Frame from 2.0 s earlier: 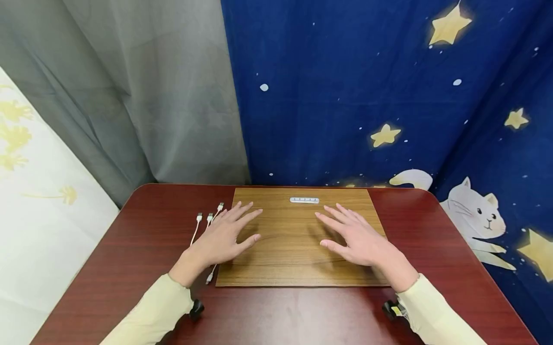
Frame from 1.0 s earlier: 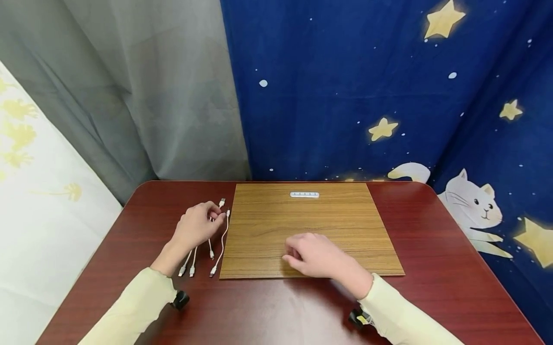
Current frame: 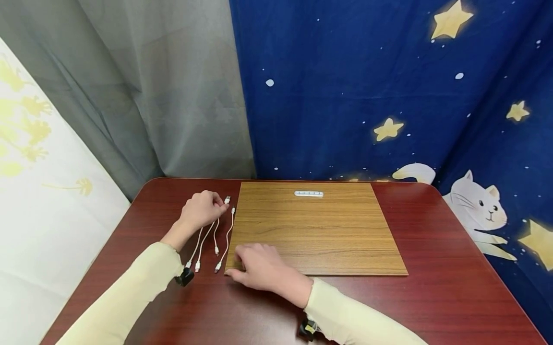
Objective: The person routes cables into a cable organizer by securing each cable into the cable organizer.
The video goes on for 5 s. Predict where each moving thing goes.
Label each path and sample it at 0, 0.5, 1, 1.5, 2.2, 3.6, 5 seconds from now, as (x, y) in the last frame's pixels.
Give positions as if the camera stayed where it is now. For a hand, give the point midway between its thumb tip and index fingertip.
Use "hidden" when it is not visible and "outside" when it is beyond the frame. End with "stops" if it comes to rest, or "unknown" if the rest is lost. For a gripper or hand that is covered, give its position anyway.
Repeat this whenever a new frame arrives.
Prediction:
left hand: (218, 208) (221, 208) (224, 210) (225, 210) (227, 211) (221, 208) (220, 195)
right hand: (228, 270) (215, 264) (210, 272) (209, 273) (212, 272) (215, 270) (234, 262)

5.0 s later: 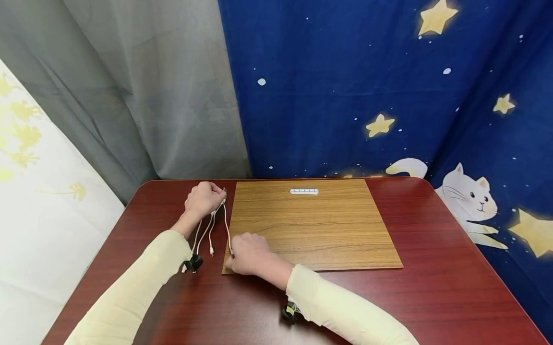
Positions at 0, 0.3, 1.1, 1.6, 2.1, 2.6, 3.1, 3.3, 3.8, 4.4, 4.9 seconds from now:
short white USB cable: (227, 226) (231, 224) (237, 221) (240, 220) (243, 219) (246, 219) (256, 218) (259, 216) (264, 215) (268, 213) (271, 213)
left hand: (216, 195) (219, 193) (229, 191) (231, 191) (234, 191) (239, 190) (247, 188) (252, 187) (258, 186) (262, 185) (266, 186)
right hand: (231, 261) (236, 258) (244, 255) (250, 254) (253, 254) (256, 254) (261, 252) (264, 251) (267, 249) (270, 247) (272, 246)

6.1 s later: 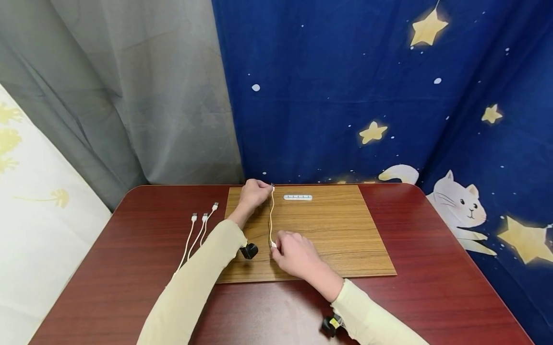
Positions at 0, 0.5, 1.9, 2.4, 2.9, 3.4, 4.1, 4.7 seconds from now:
short white USB cable: (270, 217) (275, 215) (278, 216) (281, 216) (281, 216) (284, 215) stops
left hand: (266, 190) (268, 189) (272, 192) (273, 192) (274, 192) (276, 191) (280, 190) (280, 192)
right hand: (271, 250) (275, 248) (281, 247) (283, 246) (284, 245) (286, 245) (289, 242) (291, 241)

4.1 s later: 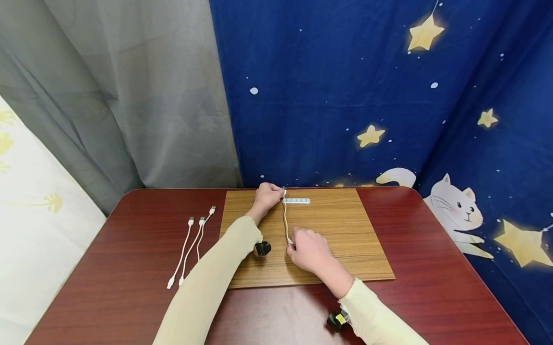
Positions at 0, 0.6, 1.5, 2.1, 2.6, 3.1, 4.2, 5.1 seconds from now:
left hand: (278, 193) (278, 196) (280, 196) (280, 195) (280, 196) (269, 192) (243, 196) (218, 202)
right hand: (288, 246) (289, 245) (291, 244) (287, 245) (283, 247) (280, 246) (265, 247) (249, 254)

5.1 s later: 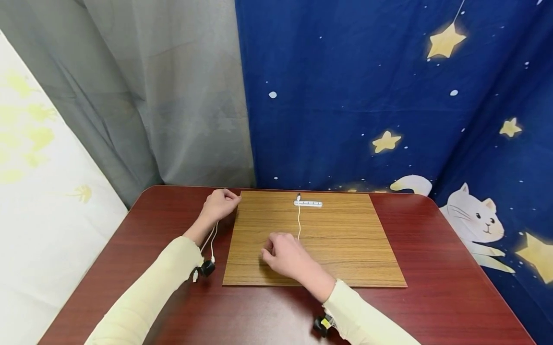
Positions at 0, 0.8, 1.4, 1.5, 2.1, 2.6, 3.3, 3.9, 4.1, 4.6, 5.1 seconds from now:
short white USB cable: (215, 233) (215, 233) (215, 233) (215, 233) (215, 233) (215, 233) (213, 233) (217, 231) (220, 231) (227, 226) (229, 226)
left hand: (233, 200) (215, 205) (217, 206) (216, 207) (217, 208) (219, 209) (220, 211) (219, 209) (219, 207) stops
right hand: (261, 253) (239, 263) (223, 264) (220, 264) (212, 264) (209, 263) (212, 264) (213, 262) (216, 261) (223, 260) (228, 260)

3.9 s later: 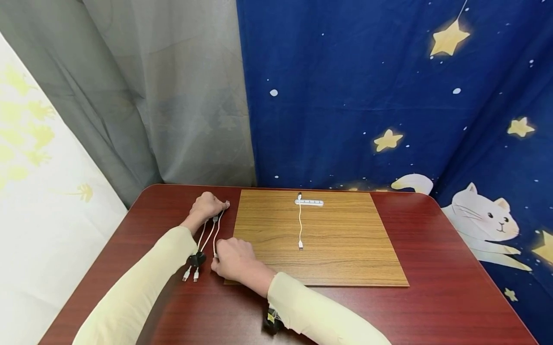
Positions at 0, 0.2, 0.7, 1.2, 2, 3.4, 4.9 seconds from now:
short white USB cable: (217, 231) (219, 230) (225, 225) (227, 225) (237, 223) (257, 221) (268, 222)
left hand: (220, 208) (220, 206) (221, 203) (221, 203) (231, 198) (252, 192) (264, 194)
right hand: (214, 262) (217, 260) (223, 259) (228, 259) (239, 258) (260, 257) (271, 258)

